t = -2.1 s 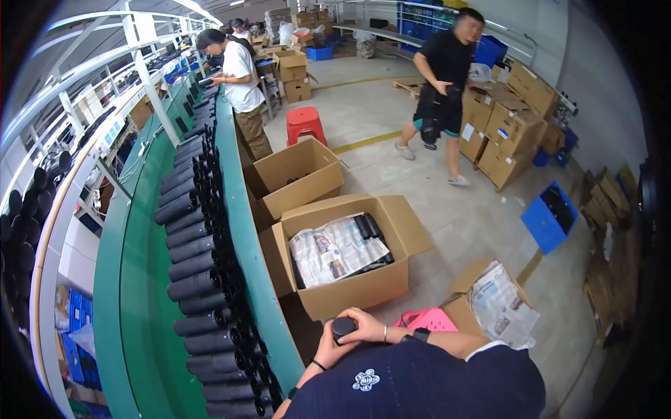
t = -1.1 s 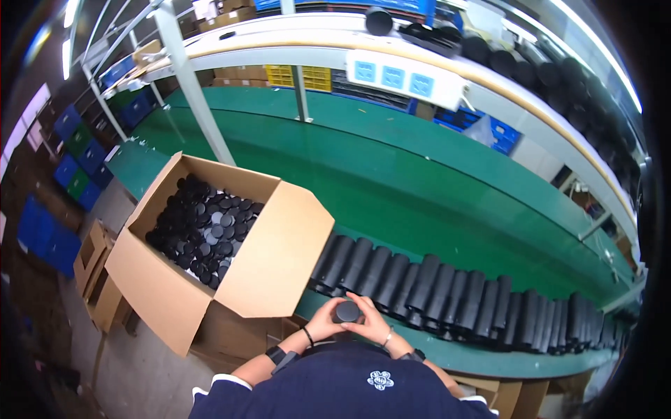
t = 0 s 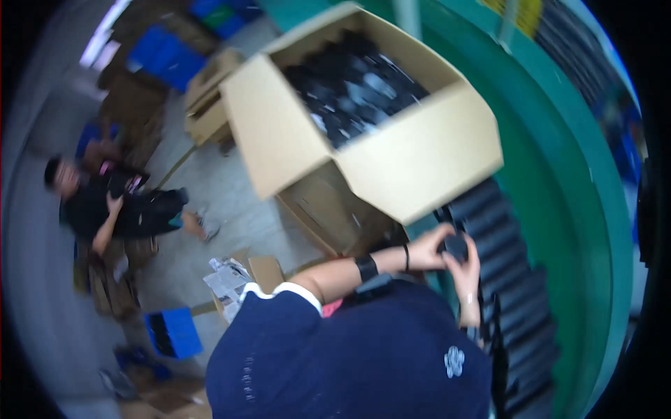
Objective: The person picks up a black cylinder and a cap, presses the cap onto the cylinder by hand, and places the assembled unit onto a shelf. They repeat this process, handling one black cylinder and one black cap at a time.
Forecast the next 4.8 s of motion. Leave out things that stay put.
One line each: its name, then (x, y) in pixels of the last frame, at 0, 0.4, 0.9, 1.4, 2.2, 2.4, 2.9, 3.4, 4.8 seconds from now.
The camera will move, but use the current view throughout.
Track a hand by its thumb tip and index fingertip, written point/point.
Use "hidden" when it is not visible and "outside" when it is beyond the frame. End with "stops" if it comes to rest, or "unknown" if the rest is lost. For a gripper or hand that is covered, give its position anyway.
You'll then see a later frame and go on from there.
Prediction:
left hand: (451, 264)/(456, 236) (452, 264)/(458, 236) (454, 266)/(457, 243) (455, 253)/(458, 233) (446, 269)/(451, 241) (446, 268)/(450, 242) (440, 272)/(449, 235) (441, 263)/(446, 235) (444, 257)/(456, 233)

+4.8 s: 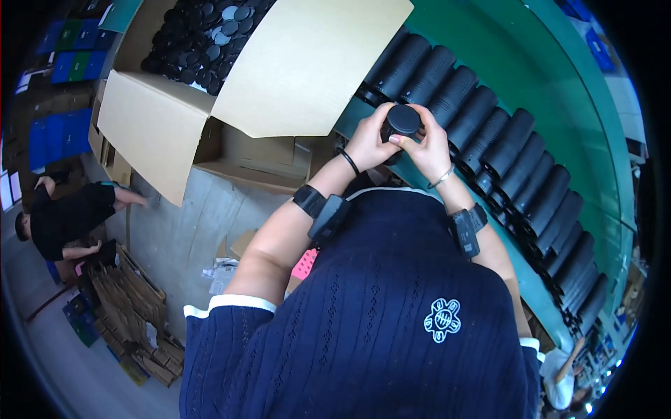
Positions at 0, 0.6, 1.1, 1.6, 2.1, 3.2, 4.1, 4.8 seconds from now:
black cylinder with cap: (402, 123) (396, 129) (400, 131) (404, 127) (407, 132) (414, 134) (417, 134) (413, 131)
left hand: (400, 140)/(399, 107) (407, 150)/(395, 112) (400, 147)/(394, 112) (402, 146)/(392, 107) (410, 148)/(400, 114) (420, 156)/(417, 116) (418, 159)/(411, 118) (417, 152)/(408, 117)
right hand: (392, 136)/(406, 107) (396, 151)/(406, 105) (394, 148)/(403, 112) (393, 143)/(412, 107) (400, 146)/(411, 112) (419, 153)/(426, 115) (411, 153)/(421, 117) (407, 150)/(418, 117)

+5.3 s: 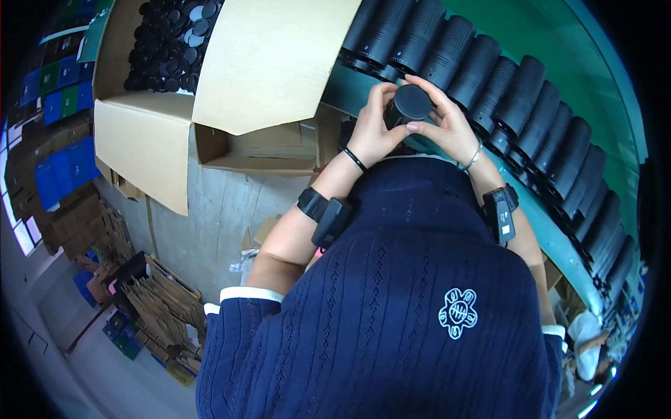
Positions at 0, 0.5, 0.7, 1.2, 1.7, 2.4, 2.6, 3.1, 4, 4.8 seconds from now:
left hand: (416, 129)/(399, 87) (413, 123)/(397, 87) (415, 124)/(402, 85) (412, 128)/(396, 87) (409, 117)/(393, 83) (413, 127)/(397, 92) (408, 125)/(396, 90) (405, 127)/(404, 90) (402, 122)/(398, 83) (424, 133)/(416, 89)
right hand: (406, 132)/(408, 82) (402, 121)/(408, 84) (405, 124)/(413, 86) (404, 133)/(405, 84) (398, 119)/(405, 79) (405, 132)/(405, 85) (398, 126)/(405, 85) (413, 133)/(414, 83) (412, 125)/(415, 88) (425, 123)/(419, 95)

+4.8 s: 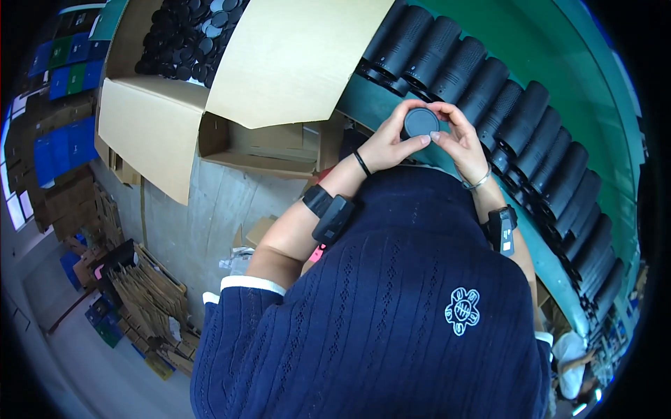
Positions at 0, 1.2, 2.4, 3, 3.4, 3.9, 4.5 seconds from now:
black cylinder with cap: (419, 125) (403, 128) (473, 102) (475, 94) (495, 100) (508, 96) (508, 96)
left hand: (430, 146)/(426, 104) (408, 154)/(426, 132) (482, 139)/(495, 81) (485, 122)/(496, 71) (521, 101)/(508, 69) (502, 107)/(484, 117) (434, 46)/(441, 55)
right hand: (431, 137)/(428, 109) (439, 161)/(429, 139) (441, 132)/(481, 96) (443, 126)/(483, 96) (506, 140)/(519, 124) unknown

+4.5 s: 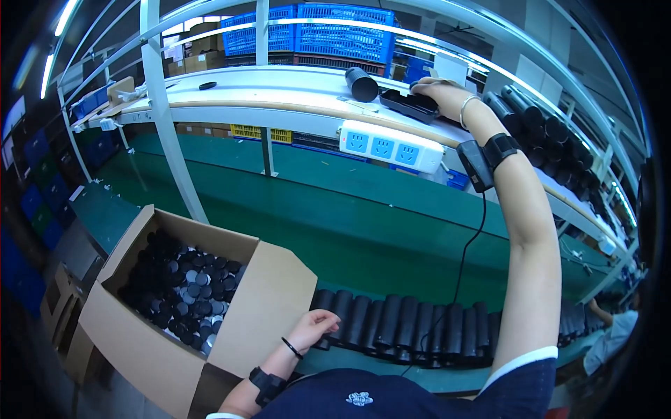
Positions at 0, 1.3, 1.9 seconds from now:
black cylinder with cap: (424, 95) (347, 352) (341, 365)
left hand: (335, 318)/(340, 321) (352, 369)/(354, 343) (345, 378)/(345, 352)
right hand: (439, 113)/(414, 90) (362, 353)/(353, 335) (355, 368)/(346, 353)

